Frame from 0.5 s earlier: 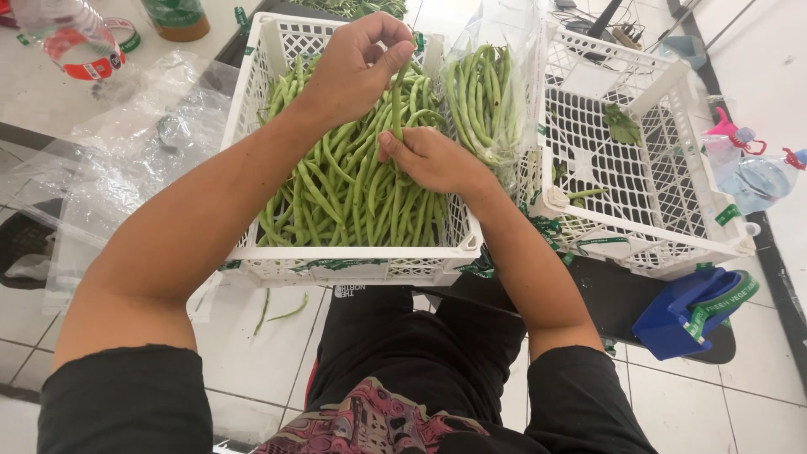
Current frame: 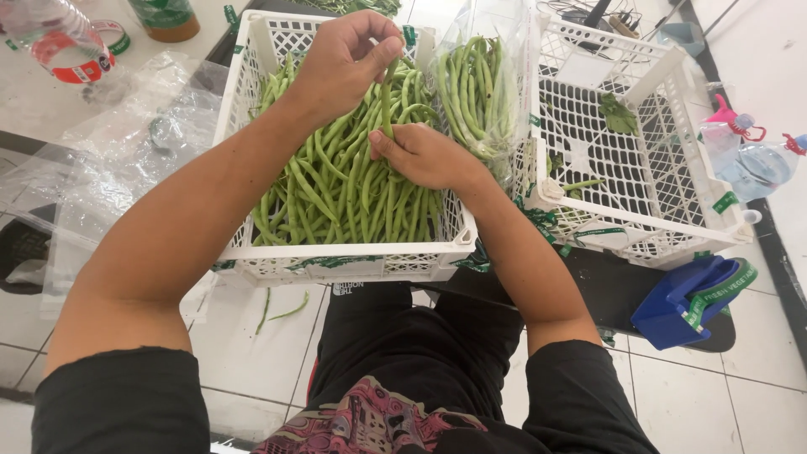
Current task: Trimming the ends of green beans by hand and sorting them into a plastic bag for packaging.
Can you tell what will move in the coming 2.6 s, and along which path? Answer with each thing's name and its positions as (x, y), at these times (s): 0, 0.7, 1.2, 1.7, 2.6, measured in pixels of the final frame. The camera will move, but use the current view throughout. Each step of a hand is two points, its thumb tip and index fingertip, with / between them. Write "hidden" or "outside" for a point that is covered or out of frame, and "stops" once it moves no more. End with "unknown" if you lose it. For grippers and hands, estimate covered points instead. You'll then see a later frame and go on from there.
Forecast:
single green bean: (386, 108) (386, 112) (396, 86) (386, 93) (392, 102)
left hand: (401, 43)/(401, 49) (408, 58)/(403, 64) (411, 27)/(408, 43) (395, 43)/(394, 56) (400, 47)/(394, 54)
right hand: (371, 135)/(376, 165) (368, 136)/(376, 163) (379, 116)/(388, 135) (379, 137)/(388, 151) (381, 126)/(404, 145)

